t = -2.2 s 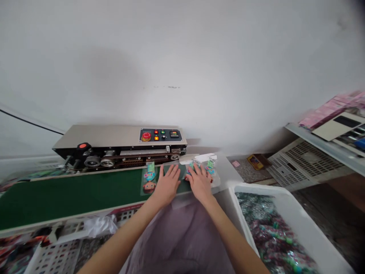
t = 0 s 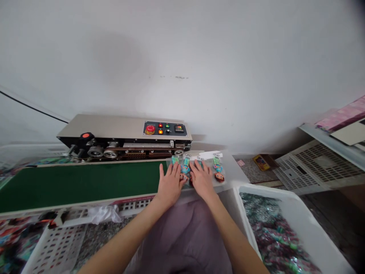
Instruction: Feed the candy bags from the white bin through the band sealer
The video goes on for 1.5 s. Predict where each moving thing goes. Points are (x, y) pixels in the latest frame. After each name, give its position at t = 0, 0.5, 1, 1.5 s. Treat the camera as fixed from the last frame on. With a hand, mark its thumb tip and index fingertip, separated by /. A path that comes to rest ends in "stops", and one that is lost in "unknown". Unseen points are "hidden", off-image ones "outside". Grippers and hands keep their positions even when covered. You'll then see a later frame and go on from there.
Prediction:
cartoon candy bag: (174, 167) (132, 172) (132, 172) hidden
cartoon candy bag: (185, 170) (183, 170) (150, 171) (150, 171)
cartoon candy bag: (198, 167) (196, 171) (192, 171) (167, 169)
cartoon candy bag: (218, 169) (218, 169) (219, 168) (196, 170)
left hand: (184, 178)/(182, 167) (186, 175)/(191, 166) (192, 173)/(191, 163) (174, 177)/(175, 166)
right hand: (193, 172)/(190, 164) (195, 172)/(197, 162) (210, 168)/(211, 161) (191, 173)/(194, 163)

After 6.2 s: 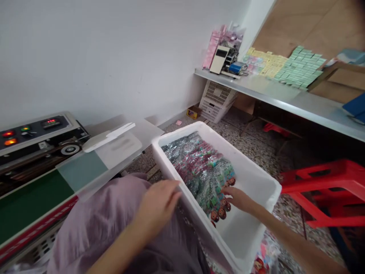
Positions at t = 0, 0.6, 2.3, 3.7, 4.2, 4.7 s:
stack of candy bags: (212, 194) (213, 200) (216, 204) (228, 185) (223, 178) (179, 148)
left hand: (173, 198)/(175, 191) (208, 194)/(197, 180) unknown

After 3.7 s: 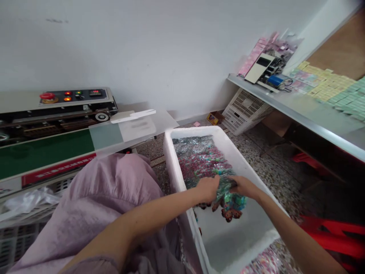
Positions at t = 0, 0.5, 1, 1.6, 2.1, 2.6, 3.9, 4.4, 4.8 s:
stack of candy bags: (227, 196) (224, 186) (187, 140) (145, 124) (144, 120) (143, 123) (135, 120) (139, 121) (138, 121)
cartoon candy bag: hidden hidden hidden hidden hidden hidden (115, 124) (116, 129) (108, 131)
left hand: (213, 192)/(217, 182) (214, 173)/(216, 169) (172, 128)/(174, 124) (129, 114)/(134, 111) (127, 112)/(130, 106) (144, 127)/(144, 117) (114, 130)/(116, 125) (107, 129)/(112, 128) (116, 136)/(118, 127)
right hand: (233, 192)/(224, 184) (236, 176)/(230, 172) (194, 129)/(192, 125) (148, 114)/(147, 115) (143, 113)/(142, 115) (147, 95)/(150, 103) (120, 127)/(124, 122) (123, 129)/(124, 122) (123, 130)/(122, 123)

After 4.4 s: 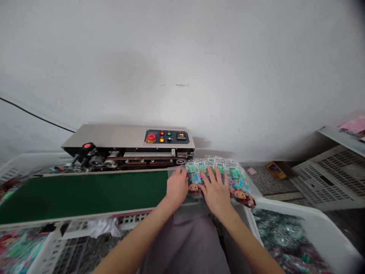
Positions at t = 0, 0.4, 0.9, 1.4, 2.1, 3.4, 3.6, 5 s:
cartoon candy bag: (193, 178) (186, 180) (160, 181) (105, 185) hidden hidden hidden hidden
cartoon candy bag: hidden hidden hidden (192, 179) (183, 183) (27, 190) hidden hidden
cartoon candy bag: hidden hidden hidden hidden hidden (191, 183) (189, 181) (59, 189)
left hand: (186, 177)/(188, 174) (193, 189)/(194, 175) (183, 185)/(182, 172) (197, 190)/(194, 176) (183, 188)/(186, 176) (191, 192)/(192, 180) (193, 189)/(192, 177) (195, 190)/(196, 176)
right hand: (201, 183)/(202, 172) (201, 183)/(200, 172) (199, 183)/(198, 172) (199, 173)/(199, 164) (197, 177)/(198, 167) (200, 176)/(201, 166) (200, 176)/(201, 166) (206, 175)/(206, 166)

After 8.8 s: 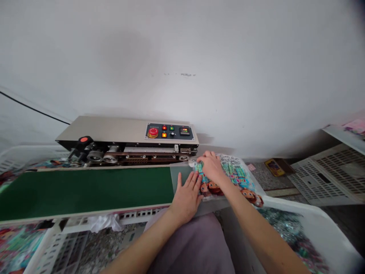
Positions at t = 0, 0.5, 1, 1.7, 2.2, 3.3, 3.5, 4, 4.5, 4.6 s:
cartoon candy bag: (201, 177) (198, 178) (199, 180) (197, 179) (195, 179) (118, 185) (118, 185) (118, 185) hidden hidden
cartoon candy bag: hidden hidden hidden hidden hidden (188, 177) (182, 176) (167, 180) (107, 182) (107, 182)
cartoon candy bag: hidden hidden hidden hidden hidden (198, 180) (193, 179) (188, 179) (188, 179) (185, 180)
left hand: (202, 194)/(202, 177) (201, 190)/(198, 174) (202, 187)/(202, 174) (203, 188)/(203, 175) (202, 188)/(201, 174) (197, 186)/(198, 173) (195, 185)/(197, 172) (179, 182)/(179, 169) (193, 186)/(192, 172) (193, 186)/(191, 172)
right hand: (204, 162)/(197, 162) (204, 176)/(200, 167) (211, 177)/(206, 168) (206, 166)/(198, 163) (209, 167)/(203, 160) (203, 168)/(198, 162) (204, 182)/(203, 171) (200, 181)/(199, 169) (205, 180)/(206, 169) (204, 180)/(205, 169)

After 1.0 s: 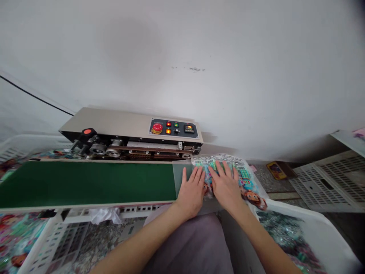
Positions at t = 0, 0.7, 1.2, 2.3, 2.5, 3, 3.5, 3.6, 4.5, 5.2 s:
cartoon candy bag: (201, 178) (200, 177) (197, 177) (119, 179) (119, 179) (119, 179) hidden hidden hidden hidden
cartoon candy bag: hidden hidden hidden (194, 175) (189, 175) (172, 177) (109, 177) (109, 177) hidden hidden
cartoon candy bag: hidden hidden hidden (204, 179) (199, 179) (194, 178) (194, 178) (191, 179) (191, 175) (164, 174)
left hand: (204, 186)/(204, 173) (205, 187)/(205, 173) (204, 187)/(204, 173) (199, 184)/(200, 171) (197, 183)/(199, 170) (181, 179)/(181, 167) (195, 184)/(195, 170) (195, 184)/(193, 170) (196, 183)/(197, 171) (173, 180)/(173, 167)
right hand: (214, 176)/(209, 166) (209, 164)/(200, 161) (212, 166)/(206, 158) (206, 167)/(200, 160) (206, 181)/(205, 170) (202, 179)/(202, 167) (207, 179)/(209, 167) (206, 179)/(207, 167) (205, 178)/(208, 166) (189, 176)/(195, 166)

